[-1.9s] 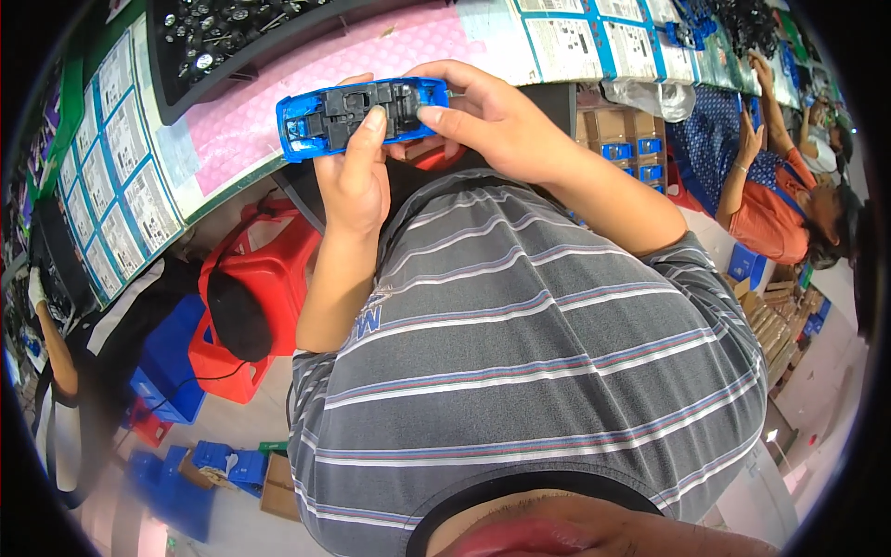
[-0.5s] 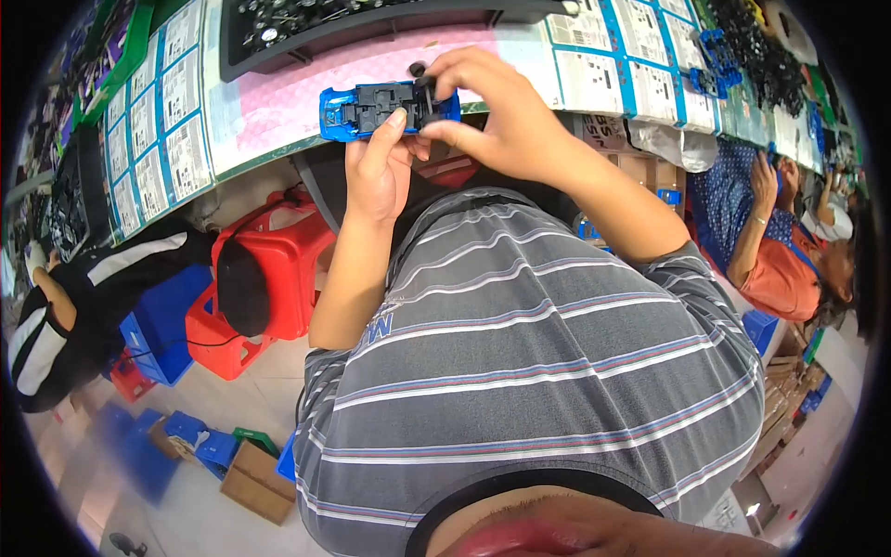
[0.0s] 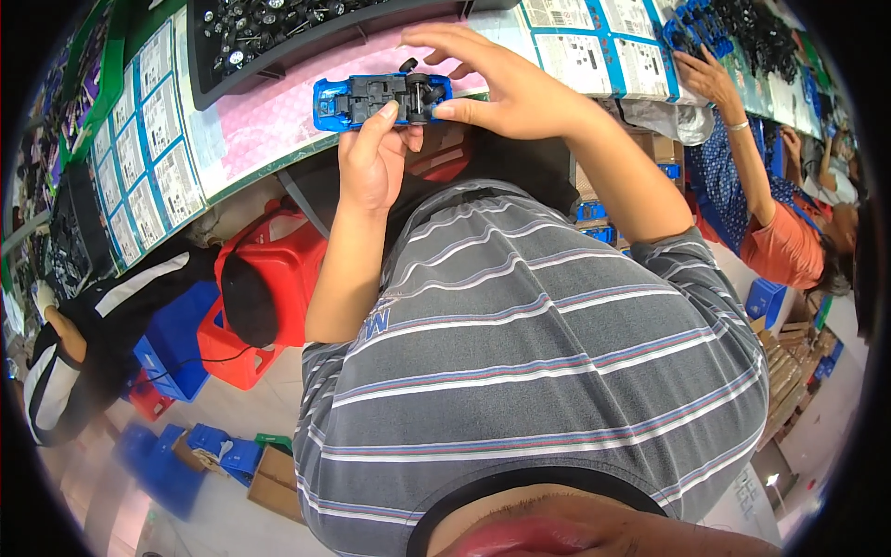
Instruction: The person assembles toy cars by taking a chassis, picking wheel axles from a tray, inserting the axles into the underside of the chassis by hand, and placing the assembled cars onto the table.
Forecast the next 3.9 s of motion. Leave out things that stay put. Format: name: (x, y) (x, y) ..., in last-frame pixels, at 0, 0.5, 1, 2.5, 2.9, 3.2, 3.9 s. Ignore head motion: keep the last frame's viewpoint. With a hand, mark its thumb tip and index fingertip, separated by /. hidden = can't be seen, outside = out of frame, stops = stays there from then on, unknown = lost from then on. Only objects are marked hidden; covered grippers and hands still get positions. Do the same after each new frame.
blue toy car chassis: (381, 102) (353, 118) (373, 113) (164, 176) stops
blue toy car chassis: hidden hidden hidden (614, 51) (439, 88) (421, 102) (406, 102)
axle with black wheels: (416, 95) (399, 109) hidden hidden hidden hidden hidden
axle with black wheels: hidden (416, 64) (362, 109) hidden hidden hidden hidden
left hand: (386, 104)/(403, 87) (367, 119)/(383, 99) (411, 132)/(421, 130) (457, 125)/(444, 99) (458, 94)/(463, 87) (437, 108)/(445, 87) (425, 101)/(430, 92)
right hand: (446, 108)/(420, 35) (426, 94)/(407, 33) (369, 138)/(357, 77) (606, 84)/(631, 61) (503, 113)/(506, 58) (483, 116)/(470, 98) (482, 97)/(472, 86)

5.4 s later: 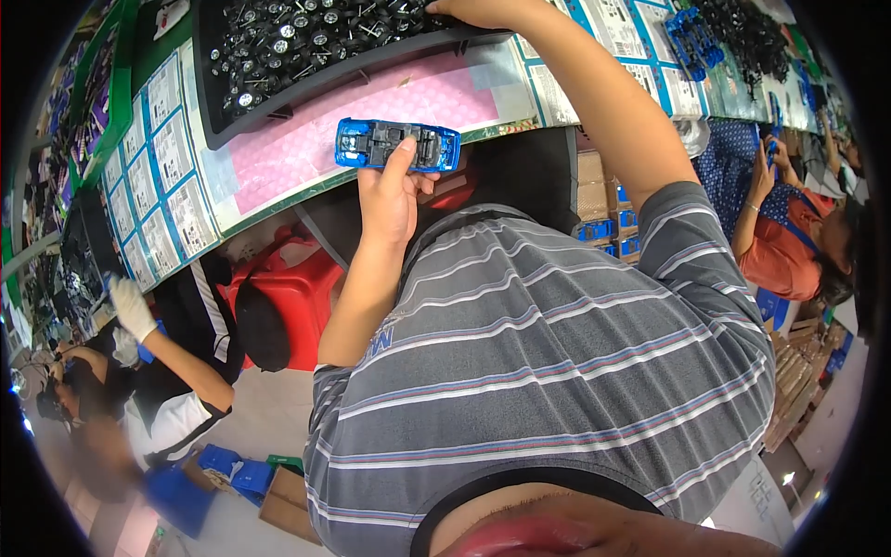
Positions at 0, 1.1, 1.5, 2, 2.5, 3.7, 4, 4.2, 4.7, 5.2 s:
blue toy car chassis: (398, 146) (393, 142) (401, 138) (409, 135) (414, 136) (207, 183) (185, 206) (191, 189) stops
blue toy car chassis: hidden hidden hidden hidden hidden (668, 63) (669, 66) (644, 62) (396, 129) (397, 127)
axle with black wheels: hidden hidden hidden (440, 71) (385, 137) hidden hidden hidden hidden hidden
right hand: (436, 15)/outside (440, 156)/(424, 91) (474, 1)/outside (444, 91)/(432, 62) (389, 174)/(384, 113) (669, 80)/(677, 49) (677, 84)/(684, 55) (644, 83)/(661, 50) (484, 9)/outside (457, 144)/(460, 108)

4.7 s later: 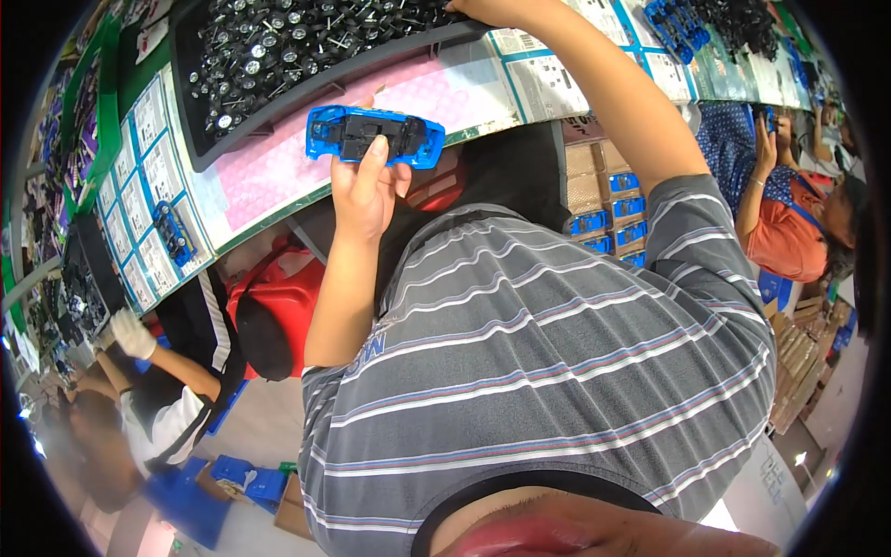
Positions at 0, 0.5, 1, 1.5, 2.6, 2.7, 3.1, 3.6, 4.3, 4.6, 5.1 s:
blue toy car chassis: (374, 136) (375, 134) (383, 139) (382, 147) (397, 141) (395, 139) (370, 134) (322, 136) stops
axle with black wheels: hidden (419, 117) (418, 130) (416, 140) hidden hidden hidden (340, 131) stops
axle with black wheels: hidden hidden hidden hidden (365, 150) (362, 150) (350, 142) (364, 167) (386, 185) (391, 185) (362, 188)
left hand: (385, 136)/(373, 104) (373, 139)/(392, 122) (385, 143)/(398, 130) (390, 151)/(394, 139) (420, 164)/(429, 170) (418, 164)/(427, 170) (376, 144)/(364, 128) (346, 169)/(316, 146) (377, 174)/(365, 163) (378, 175)/(365, 164) (353, 174)/(345, 162)
right hand: (456, 6)/outside (434, 148)/(433, 111) (448, 110)/(434, 77) outside (372, 175)/(356, 127) (373, 173)/(356, 125) (365, 173)/(344, 118) (386, 200)/(353, 137) (384, 165)/(374, 156) (385, 163)/(379, 155) (379, 226)/(348, 164)

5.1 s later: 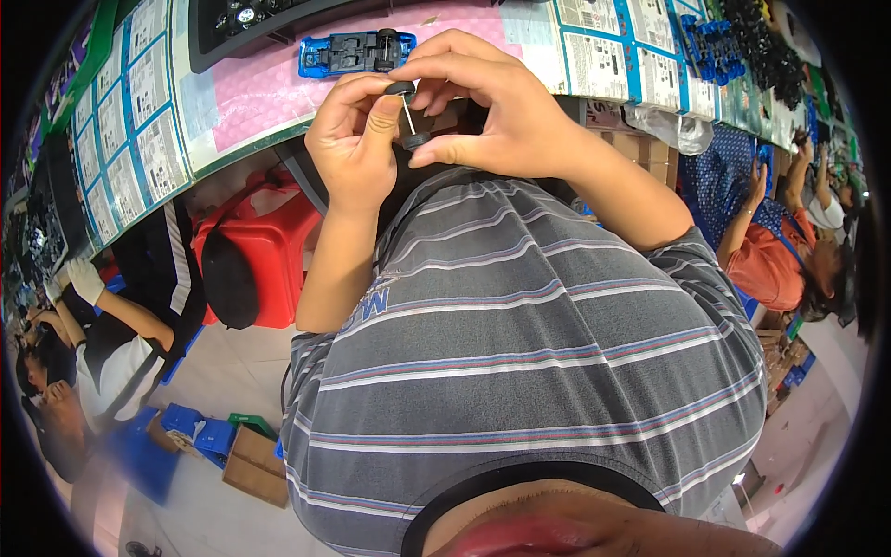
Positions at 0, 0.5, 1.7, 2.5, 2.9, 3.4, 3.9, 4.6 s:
blue toy car chassis: (356, 53) (356, 53) (373, 52) (249, 117) (123, 171) (113, 174) hidden hidden
blue toy car chassis: hidden hidden hidden hidden hidden hidden (703, 73) (450, 82)
axle with black wheels: (387, 49) hidden (400, 47) (277, 113) hidden hidden hidden hidden
axle with black wheels: (408, 114) (370, 72) (333, 55) (212, 123) hidden hidden hidden hidden
left hand: (398, 97)/(388, 83) (320, 92)/(310, 80) (337, 81)/(326, 68) (244, 122)/(247, 105) (119, 174)/(126, 173) (105, 184)/(103, 196) (271, 113)/(264, 108) (464, 82)/(465, 58)
right hand: (421, 161)/(402, 82) (380, 106)/(375, 43) (405, 73)/(398, 20) (393, 124)/(377, 56) (445, 52)/(442, 33) (515, 46)/(520, 24) (698, 76)/(709, 83) outside

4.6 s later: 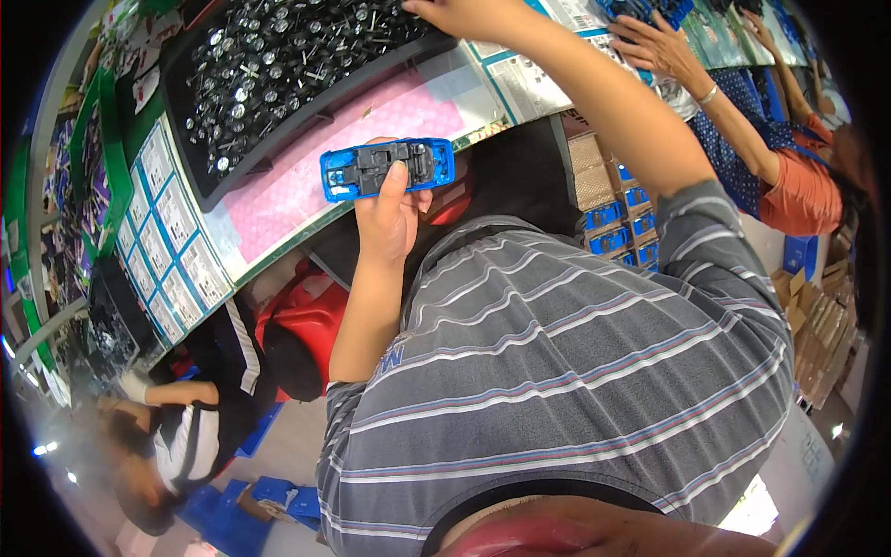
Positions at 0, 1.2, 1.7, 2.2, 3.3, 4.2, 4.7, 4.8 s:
blue toy car chassis: (387, 168) (382, 170) (382, 175) (403, 172) (197, 263) stops
blue toy car chassis: hidden hidden hidden hidden (645, 24) (386, 184) (383, 178) (375, 179)
left hand: (395, 166)/(395, 141) (393, 174)/(399, 155) (390, 180)/(399, 160) (423, 177)/(423, 161) (188, 267)/(194, 263) (410, 191)/(395, 162) (401, 181)/(381, 146) (392, 184)/(369, 151)
right hand: (413, 5)/outside (417, 77)/(418, 55) (414, 4)/(417, 2) (375, 159)/(373, 144) (658, 43)/(658, 31) (415, 29)/(415, 11) (430, 13)/(434, 6) (425, 21)/(425, 7)

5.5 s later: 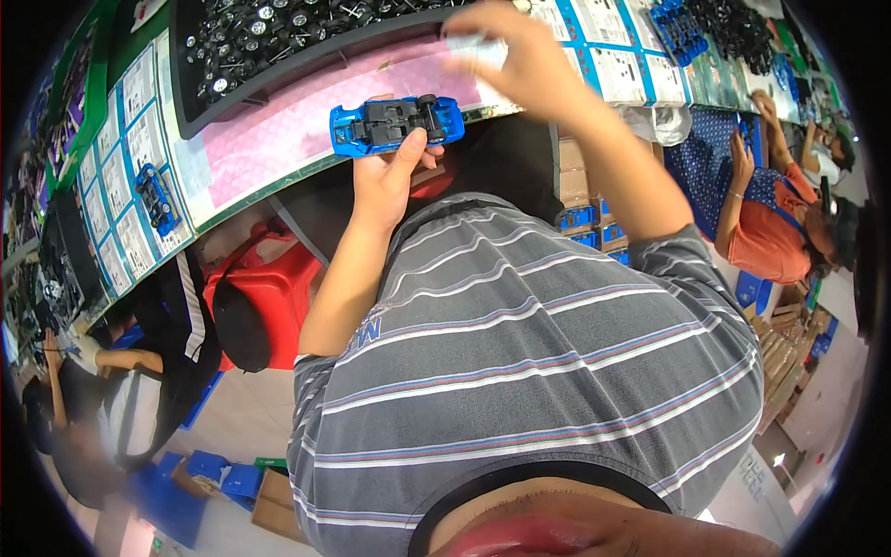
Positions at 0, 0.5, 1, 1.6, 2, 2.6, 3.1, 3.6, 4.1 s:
blue toy car chassis: (397, 124) (387, 130) (415, 139) (403, 137) (352, 161) (191, 185) (189, 187) (172, 186) (172, 186)
axle with black wheels: (432, 117) (425, 120) (416, 133) (405, 149) (398, 160) (208, 191) (200, 200) hidden hidden
axle with black wheels: hidden hidden (390, 129) (379, 137) (338, 137) (177, 173) (184, 166) hidden hidden
left hand: (418, 131)/(400, 99) (413, 135)/(394, 104) (452, 149)/(444, 129) (440, 162)/(424, 119) (388, 163)/(375, 135) (186, 190)/(186, 186) (218, 189)/(197, 212) (190, 202)/(173, 231) (274, 150)/(270, 151)
right hand: (455, 62)/(454, 27) outside (404, 116)/(397, 91) (395, 162)/(377, 117) (398, 147)/(380, 93) (471, 58)/(472, 49) (473, 59)/(474, 49) (490, 67)/(488, 56) (657, 62)/(666, 64)

